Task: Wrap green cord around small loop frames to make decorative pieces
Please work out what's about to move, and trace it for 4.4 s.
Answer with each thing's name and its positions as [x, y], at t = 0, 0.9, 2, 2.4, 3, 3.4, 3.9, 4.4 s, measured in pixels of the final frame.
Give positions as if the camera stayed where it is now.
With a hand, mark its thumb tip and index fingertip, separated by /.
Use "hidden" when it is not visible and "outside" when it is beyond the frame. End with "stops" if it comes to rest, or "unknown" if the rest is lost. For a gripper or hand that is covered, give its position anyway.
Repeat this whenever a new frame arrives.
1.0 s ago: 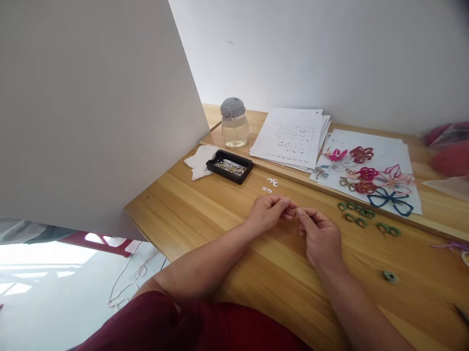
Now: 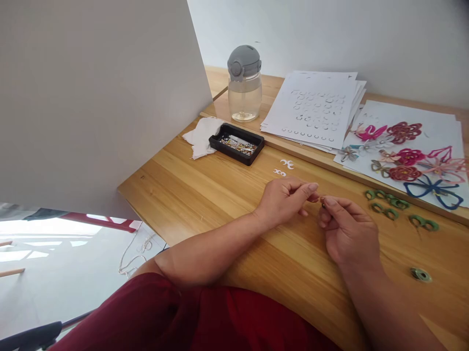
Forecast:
left hand: [319, 184]/[319, 196] [322, 192]/[325, 197] [326, 200]/[323, 199] [329, 203]/[321, 201] [337, 198]/[320, 201] [339, 199]/[320, 201] [335, 195]/[321, 199] [330, 188]/[317, 193]
right hand: [324, 199]/[326, 201] [324, 199]/[329, 202] [323, 200]/[332, 203] [323, 200]/[331, 204] [324, 200]/[329, 202] [324, 202]/[329, 202] [328, 204]/[331, 196] [312, 203]/[321, 202]

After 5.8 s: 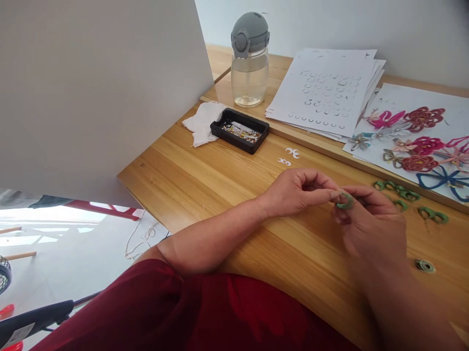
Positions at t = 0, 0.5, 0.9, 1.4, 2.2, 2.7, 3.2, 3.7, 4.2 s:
green cord-wrapped loop with thin wire: [344, 200] [332, 187] [339, 202] [341, 190] [338, 200] [343, 207] [340, 190] [333, 189] [332, 192]
left hand: [355, 200]/[334, 195] [334, 182]/[325, 183] [342, 197]/[333, 198] [348, 188]/[329, 186] [341, 196]/[331, 195] [345, 202]/[336, 200] [340, 185]/[329, 186] [332, 184]/[325, 184] [332, 187]/[327, 187]
right hand: [333, 191]/[342, 192] [312, 202]/[313, 205] [345, 193]/[349, 190] [327, 193]/[333, 196] [349, 191]/[354, 186] [346, 188]/[349, 186] [319, 197]/[326, 200] [336, 196]/[339, 192] [339, 195]/[341, 188]

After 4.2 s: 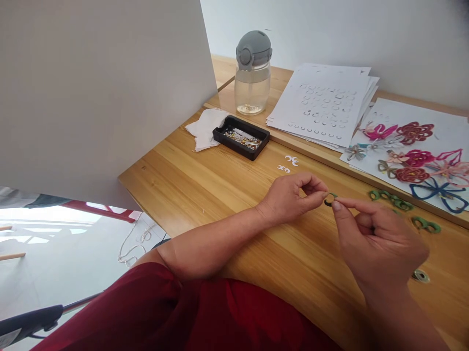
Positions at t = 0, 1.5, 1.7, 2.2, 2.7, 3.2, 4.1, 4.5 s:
green cord-wrapped loop with thin wire: [330, 200] [330, 195] [329, 195] [329, 204] [335, 214] [338, 208] [331, 208] [337, 214]
left hand: [330, 195]/[325, 195] [328, 190]/[321, 190] [328, 190]/[321, 191] [329, 199]/[326, 199] [335, 208]/[331, 209] [340, 203]/[329, 201] [330, 203]/[327, 203] [339, 208]/[331, 208]
right hand: [336, 203]/[338, 197] [312, 209]/[313, 212] [326, 206]/[328, 204] [334, 203]/[337, 198] [339, 197]/[341, 197] [327, 203]/[333, 207] [339, 199]/[340, 197] [335, 198]/[341, 198]

